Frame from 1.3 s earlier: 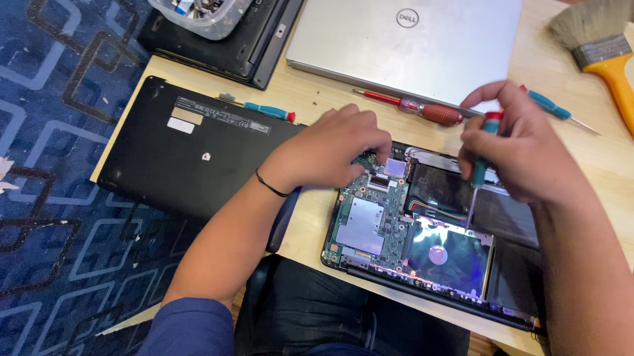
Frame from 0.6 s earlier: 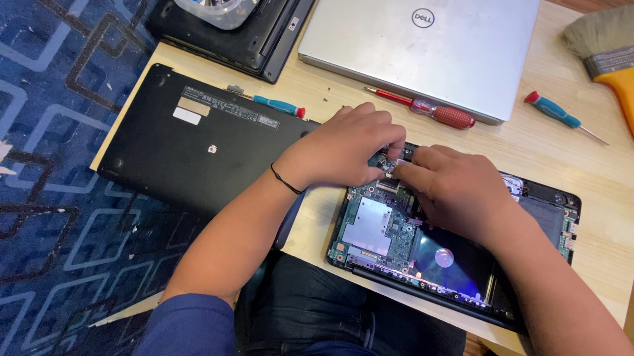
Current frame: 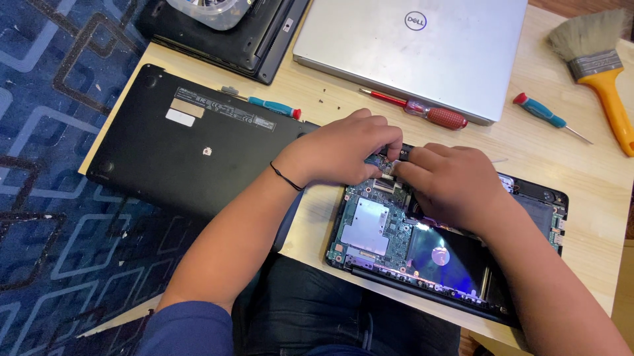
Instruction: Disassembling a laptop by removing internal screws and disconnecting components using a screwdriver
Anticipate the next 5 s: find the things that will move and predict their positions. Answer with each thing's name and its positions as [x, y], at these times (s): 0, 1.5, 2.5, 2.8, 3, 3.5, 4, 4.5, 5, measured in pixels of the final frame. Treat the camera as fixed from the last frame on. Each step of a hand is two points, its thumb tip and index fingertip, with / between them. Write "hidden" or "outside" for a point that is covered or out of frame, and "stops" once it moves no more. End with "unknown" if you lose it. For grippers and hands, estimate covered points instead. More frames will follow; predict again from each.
teal precision screwdriver with red cap: [495, 161] [468, 157] hidden hidden hidden hidden [412, 179] [490, 162] [488, 153]
left hand: [376, 178]/[386, 160] [362, 160]/[386, 143] [357, 161]/[388, 146] [362, 163]/[389, 146] [360, 163]/[391, 144] [357, 158]/[390, 141] [368, 182]/[401, 146] [373, 181]/[392, 154] [375, 178]/[370, 177]
right hand: [413, 179]/[408, 176] [400, 187]/[381, 181] [373, 191]/[382, 180] [380, 193]/[385, 186] [397, 185]/[392, 185] [391, 181]/[389, 183] [399, 187]/[398, 176] [406, 184]/[394, 177] [404, 180]/[406, 182]

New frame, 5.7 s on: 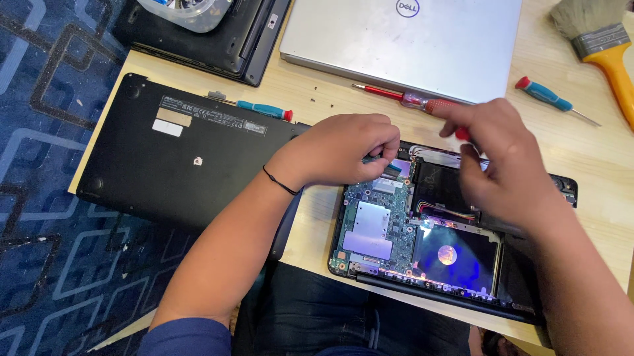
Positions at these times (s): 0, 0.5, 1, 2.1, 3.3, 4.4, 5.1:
teal precision screwdriver with red cap: [464, 135] [512, 128] [496, 159] [406, 137] [379, 142] hidden [372, 140]
left hand: [377, 163]/[381, 162] [381, 181]/[386, 168] [372, 159]/[395, 157] [361, 132]/[364, 136] [359, 140]/[375, 148] [377, 145]/[372, 153] [366, 123]/[377, 132]
right hand: [475, 153]/[434, 107] [487, 142]/[517, 114] [483, 170]/[531, 133] [403, 136]/[410, 128] [388, 129]/[426, 130] [368, 129]/[399, 119] [386, 122]/[410, 138]

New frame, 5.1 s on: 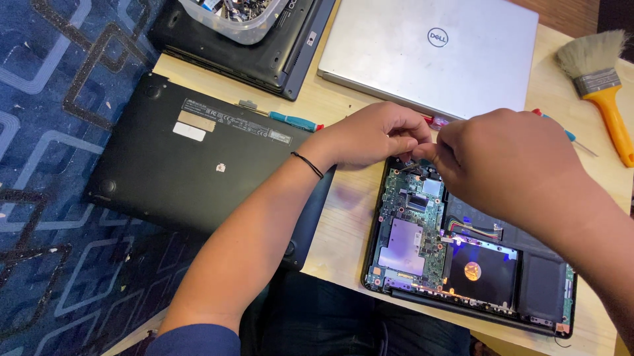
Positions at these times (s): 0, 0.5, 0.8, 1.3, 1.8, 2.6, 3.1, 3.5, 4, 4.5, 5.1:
teal precision screwdriver with red cap: [420, 161] [419, 158] [419, 156] [427, 164] [431, 167] [435, 165] [447, 205] [445, 206] [433, 207] [424, 206] [440, 211]
left hand: [412, 145]/[423, 154] [417, 163]/[428, 170] [422, 171]/[424, 156] [408, 149]/[421, 155] [404, 156]/[408, 157] [433, 182]/[432, 163] [408, 156]/[411, 153] [407, 155]/[409, 154] [418, 180]/[440, 183] [417, 207]/[429, 214] [436, 201]/[422, 198]
right hand: [439, 146]/[456, 161] [473, 179]/[434, 152] [431, 168]/[415, 134] [457, 168]/[434, 153] [449, 160]/[479, 168] [462, 183]/[435, 149] [473, 210]/[454, 201] [467, 210]/[451, 203] [454, 211]/[471, 216] [479, 242]/[436, 200] [427, 228]/[441, 180]

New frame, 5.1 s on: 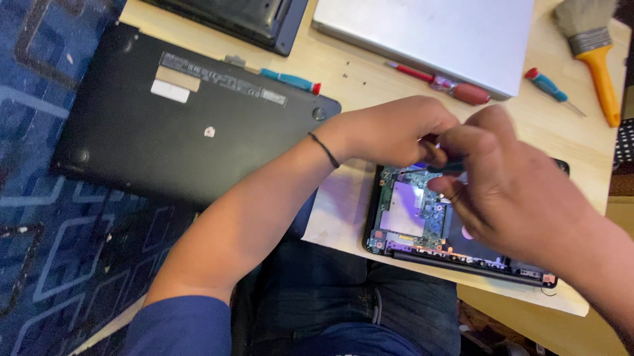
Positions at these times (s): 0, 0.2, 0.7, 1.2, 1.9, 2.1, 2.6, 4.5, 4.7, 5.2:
teal precision screwdriver with red cap: [451, 167] [453, 164] [446, 160] [440, 157] [421, 168] hidden hidden hidden hidden hidden
left hand: [441, 160]/[429, 157] [426, 169]/[435, 157] [440, 165]/[436, 148] [453, 183]/[453, 152] [437, 172]/[448, 173] [438, 164]/[456, 145] [446, 179]/[470, 144] [412, 168]/[411, 165] [406, 167]/[407, 165] [401, 171]/[402, 169]
right hand: [437, 185]/[452, 135] [439, 179]/[444, 136] [436, 163]/[442, 138] [456, 179]/[450, 142] [442, 173]/[442, 132] [440, 173]/[454, 144] [451, 168]/[453, 150] unknown

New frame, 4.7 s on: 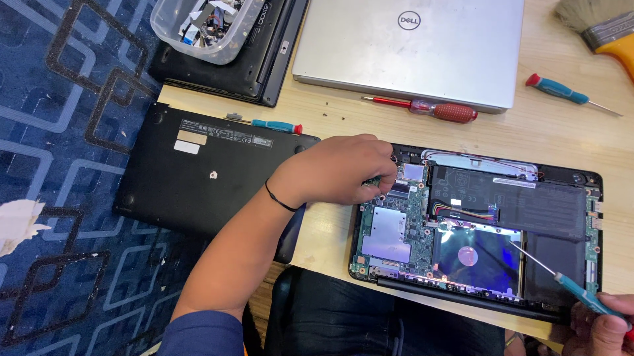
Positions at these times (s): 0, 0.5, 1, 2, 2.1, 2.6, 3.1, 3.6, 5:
teal precision screwdriver with red cap: hidden hidden [566, 287] [467, 243] [481, 241] [531, 238] [459, 259] [413, 264] [409, 257]
open black laptop with exposed motherboard: [475, 231] [475, 231] [475, 231] [475, 231] [477, 216] [494, 197] [500, 196] [489, 198] [489, 198]
left hand: [373, 192]/[373, 191] [374, 197]/[373, 195] [363, 180]/[365, 179] [341, 157]/[353, 142] [349, 182]/[365, 157] [371, 146]/[378, 131] [381, 147]/[385, 130] [382, 140]/[385, 134] [411, 260]/[418, 251]

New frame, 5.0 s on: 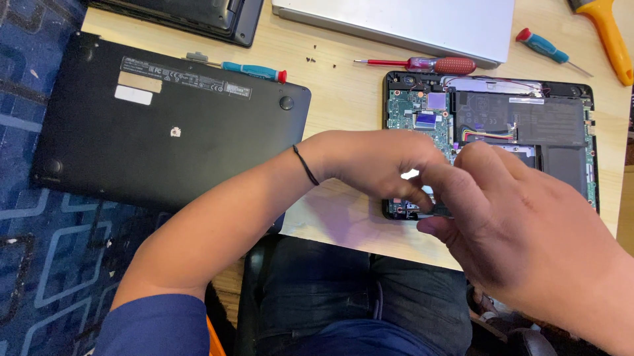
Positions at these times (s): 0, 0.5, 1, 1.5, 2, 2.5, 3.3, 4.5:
teal precision screwdriver with red cap: [439, 210] [445, 208] [441, 206] [440, 209] hidden hidden [519, 219] [444, 151]
left hand: [430, 214]/[436, 205] [431, 205]/[427, 202] [420, 213]/[404, 194] [416, 212]/[405, 199] [432, 215]/[423, 212] [431, 217]/[425, 212] [394, 204]/[395, 207] [327, 51]/[326, 49]
right hand: [430, 218]/[427, 162] [434, 220]/[437, 176] [436, 216]/[433, 177] [445, 216]/[436, 184] [432, 217]/[438, 189] [438, 227]/[435, 205] [548, 220]/[547, 214] [456, 152]/[450, 154]

